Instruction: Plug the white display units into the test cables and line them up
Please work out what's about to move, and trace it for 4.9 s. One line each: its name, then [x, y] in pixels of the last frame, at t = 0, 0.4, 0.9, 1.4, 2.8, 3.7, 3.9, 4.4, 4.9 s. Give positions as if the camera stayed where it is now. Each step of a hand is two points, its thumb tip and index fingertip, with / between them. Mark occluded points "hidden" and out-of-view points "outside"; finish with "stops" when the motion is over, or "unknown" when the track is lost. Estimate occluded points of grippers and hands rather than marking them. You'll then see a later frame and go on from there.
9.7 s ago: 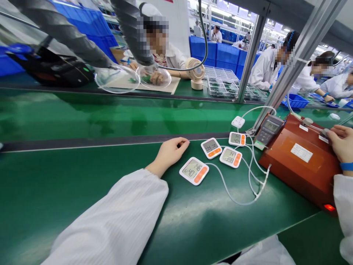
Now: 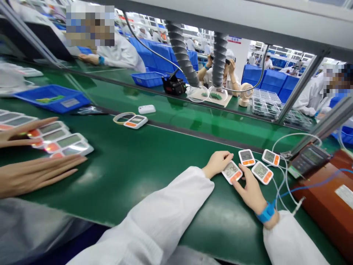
white display unit with orange buttons: [232, 172] [232, 186] [226, 194] [245, 173] [227, 150] stops
white display unit with orange buttons: [263, 173] [263, 173] [263, 173] [263, 173] [259, 171] [240, 171] [239, 173] [214, 141] [212, 144]
branching translucent test tubes: [279, 193] [279, 193] [279, 193] [279, 193] [279, 193] [265, 176] [266, 177] [245, 180] [235, 176]
left hand: [232, 154]/[231, 161] [239, 162]/[235, 171] [236, 161]/[235, 167] [240, 162]/[245, 168] [229, 153]/[223, 142] [243, 165]/[242, 172] [242, 168]/[241, 173] [211, 142]/[209, 137] [210, 145]/[208, 141]
right hand: [234, 178]/[236, 164] [235, 181]/[236, 169] [227, 195]/[226, 176] [250, 170]/[246, 168] [254, 172]/[259, 159] [246, 177]/[242, 178] [246, 181]/[244, 186] [247, 172]/[244, 174] [243, 165]/[248, 153]

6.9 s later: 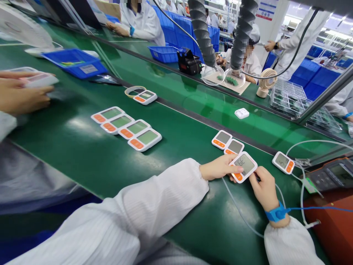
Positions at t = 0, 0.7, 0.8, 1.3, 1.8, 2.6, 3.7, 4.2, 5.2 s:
white display unit with orange buttons: [243, 167] [208, 127] [212, 130] [211, 132] [211, 132] [211, 132] [212, 132] [212, 133] [237, 110]
white display unit with orange buttons: [283, 163] [283, 163] [281, 161] [281, 160] [259, 166] [247, 169] [203, 124] [203, 125] [229, 106]
branching translucent test tubes: [277, 188] [254, 188] [254, 188] [254, 188] [254, 188] [264, 186] [247, 186] stops
left hand: [246, 170]/[245, 169] [207, 125]/[209, 125] [209, 127]/[210, 129] [244, 172]/[251, 169] [255, 183]/[261, 178] [250, 173]/[251, 169] [214, 132]/[212, 122] [212, 142]/[215, 124] [239, 116]/[233, 105]
right hand: [251, 170]/[251, 180] [260, 166]/[261, 158] [269, 164]/[277, 155] [274, 164]/[291, 156] [255, 173]/[268, 160] [256, 172]/[257, 183] [248, 173]/[245, 175] [247, 173]/[245, 175] [243, 173]/[243, 175]

